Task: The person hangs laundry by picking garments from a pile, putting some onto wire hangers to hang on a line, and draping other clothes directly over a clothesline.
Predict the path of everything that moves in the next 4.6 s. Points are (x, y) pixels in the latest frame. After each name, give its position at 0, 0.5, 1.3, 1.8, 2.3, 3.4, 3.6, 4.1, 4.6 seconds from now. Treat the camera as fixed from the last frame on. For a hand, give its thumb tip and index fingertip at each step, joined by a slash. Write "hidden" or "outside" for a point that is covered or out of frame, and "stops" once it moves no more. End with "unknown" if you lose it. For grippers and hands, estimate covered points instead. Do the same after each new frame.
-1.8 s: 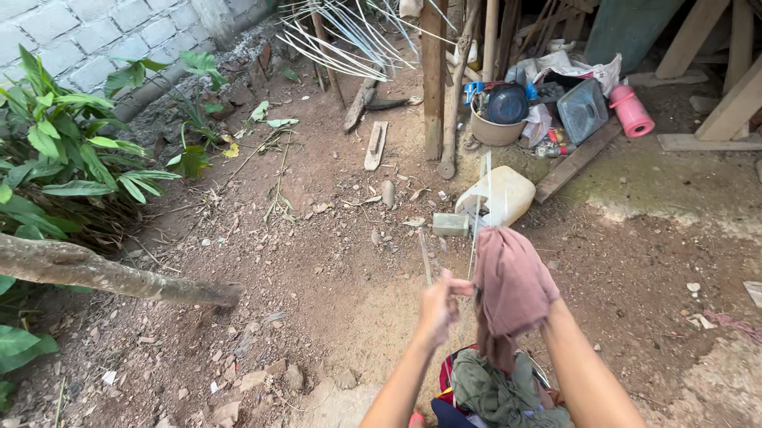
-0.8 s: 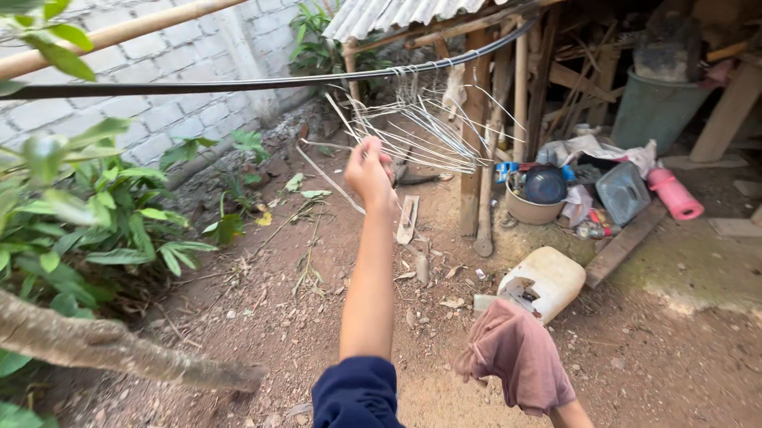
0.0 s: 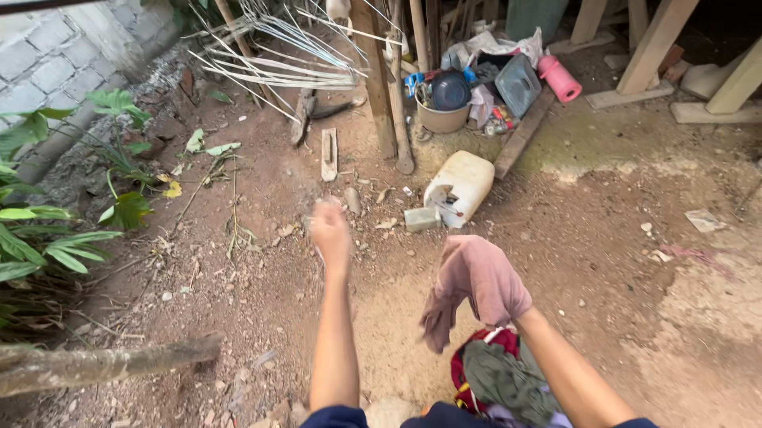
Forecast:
dusty pink garment: (474, 285) (552, 311) (588, 358) (586, 367) (618, 342) (561, 358) (565, 353) (556, 345) (584, 366)
white wire hanger: hidden (552, 240) (564, 301) (587, 304) (622, 275) (620, 309) (616, 313) (625, 318) (628, 324)
left hand: (331, 198)/(337, 211) (526, 268)/(524, 261) (585, 271)/(587, 273) (605, 283)/(599, 281) (573, 323)/(555, 306) (505, 289)/(501, 301) (526, 301)/(522, 303) (521, 308)/(518, 305) (554, 310)/(552, 308)
right hand: (464, 262)/(451, 255) (519, 303)/(508, 292) (558, 295)/(553, 290) (600, 312)/(613, 279) (640, 261)/(636, 264) (637, 304)/(622, 295) (631, 307)/(615, 296) (643, 314)/(626, 302) (635, 310)/(617, 308)

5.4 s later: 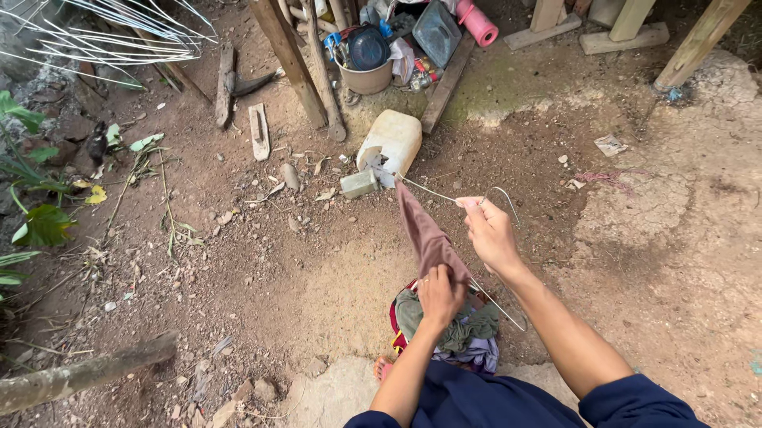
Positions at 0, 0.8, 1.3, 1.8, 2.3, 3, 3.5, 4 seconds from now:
dusty pink garment: (431, 240) (445, 235) (431, 270) (440, 243) (471, 236) (470, 259) (455, 248) (474, 248)
white wire hanger: (467, 232) (484, 210) (468, 230) (470, 206) (475, 170) (465, 194) (474, 187) (484, 188)
left hand: (464, 284)/(448, 274) (440, 263)/(431, 249) (486, 279)/(482, 272) (484, 303)/(487, 281) (395, 211)/(382, 199) (408, 233)/(412, 230) (434, 253)/(417, 249) (415, 231)/(418, 225)
right hand: (470, 203)/(458, 203) (498, 175)/(484, 174) (457, 196)/(450, 204) (474, 179)/(463, 182) (493, 142)/(476, 151) (475, 166)/(464, 174) (493, 156)/(484, 165) (508, 162)/(498, 172)

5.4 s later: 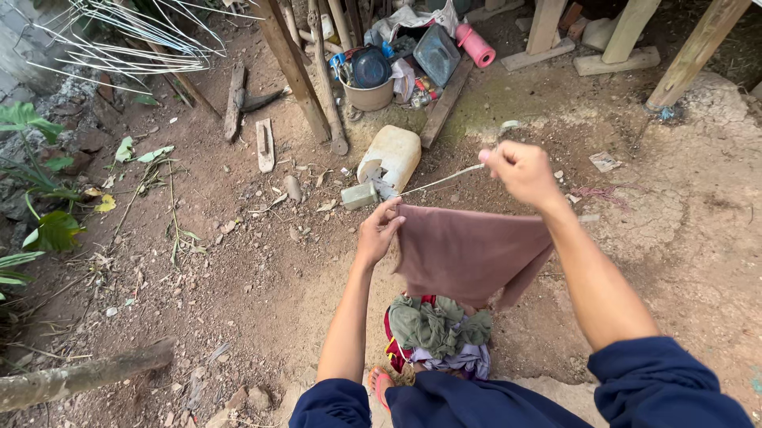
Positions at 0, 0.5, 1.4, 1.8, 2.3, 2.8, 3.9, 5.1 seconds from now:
dusty pink garment: (470, 253) (489, 216) (592, 274) (635, 252) (665, 223) (645, 229) (643, 208) (647, 170)
white wire hanger: (479, 184) (508, 157) (638, 199) (696, 176) (706, 164) (752, 119) (756, 109) outside
left hand: (399, 217)/(398, 203) (409, 224)/(409, 220) (518, 193)/(518, 187) (583, 188)/(570, 188) (584, 186)/(574, 190) (563, 294)/(553, 281) (557, 265)/(561, 264) (513, 216)/(523, 213)
right hand: (484, 156)/(491, 171) (519, 125)/(514, 133) (649, 174)/(645, 168) (728, 154)/(713, 148) (723, 148)/(710, 141) outside outside outside

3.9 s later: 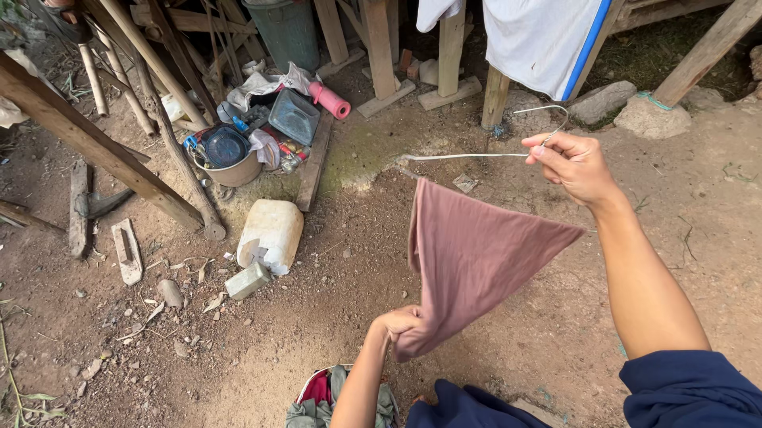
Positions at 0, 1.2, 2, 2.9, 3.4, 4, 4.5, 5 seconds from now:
dusty pink garment: (476, 259) (468, 224) (496, 246) (507, 254) (493, 288) (493, 256) (493, 250) (484, 225)
white wire hanger: (518, 169) (535, 142) (522, 165) (519, 181) (504, 213) (511, 191) (513, 175) (525, 130)
left hand: (433, 323)/(438, 316) (385, 281)/(394, 273) (440, 216)/(426, 211) (443, 216)/(436, 222) (437, 235)/(446, 248) (420, 233)/(429, 235) (409, 194)/(412, 194) (448, 242)/(431, 235)
right hand: (537, 151)/(527, 145) (565, 127)/(557, 119) (544, 144)/(532, 136) (537, 162)/(527, 155) (512, 199)/(503, 192) (532, 172)/(523, 167) (528, 153)/(520, 150) (541, 96)/(534, 94)

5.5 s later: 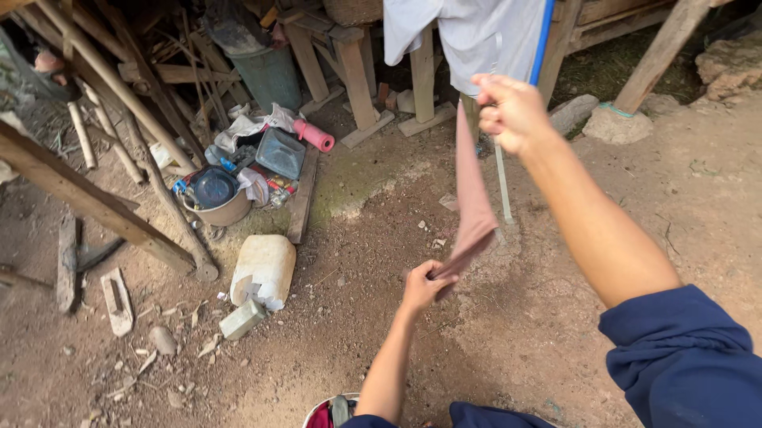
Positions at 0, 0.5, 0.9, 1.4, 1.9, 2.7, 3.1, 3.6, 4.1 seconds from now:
dusty pink garment: (472, 208) (499, 224) (485, 221) (481, 220) (517, 210) (471, 160) (475, 1) outside outside
white wire hanger: (494, 137) (551, 123) (555, 123) (548, 117) (534, 121) (502, 24) outside outside outside
left hand: (452, 274)/(448, 270) (427, 258)/(429, 258) (394, 224)/(394, 217) (401, 248)/(404, 240) (403, 226)/(406, 225) (392, 82)/(390, 75) outside outside outside
right hand: (485, 82)/(475, 83) (551, 60)/(536, 59) (563, 60)/(552, 57) (552, 53)/(541, 57) (517, 76)/(505, 76) outside outside outside outside

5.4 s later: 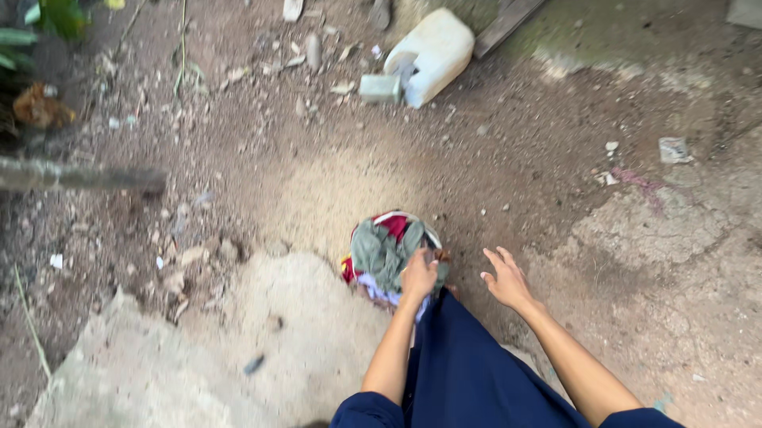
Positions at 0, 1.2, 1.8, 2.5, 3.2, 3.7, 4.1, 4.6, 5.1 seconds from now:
red shorts with yellow stripes: (391, 228) (391, 228) (373, 209) (383, 206) (372, 245) (374, 257) (403, 257) (371, 241) (310, 235)
left hand: (436, 262)/(424, 250) (349, 293)/(345, 284) (396, 227)/(395, 219) (369, 224)/(375, 229) (336, 272)/(343, 284) (362, 249)/(366, 243) (393, 294)/(401, 295) (358, 238)/(358, 235) (287, 222)/(288, 213)
right hand: (484, 276)/(487, 250) (386, 281)/(389, 259) (394, 277)/(388, 262) (397, 273)/(393, 257) (395, 269)/(392, 257) (385, 266)/(383, 259) (406, 242)/(405, 234) (366, 232)/(352, 214) (323, 186)/(301, 164)

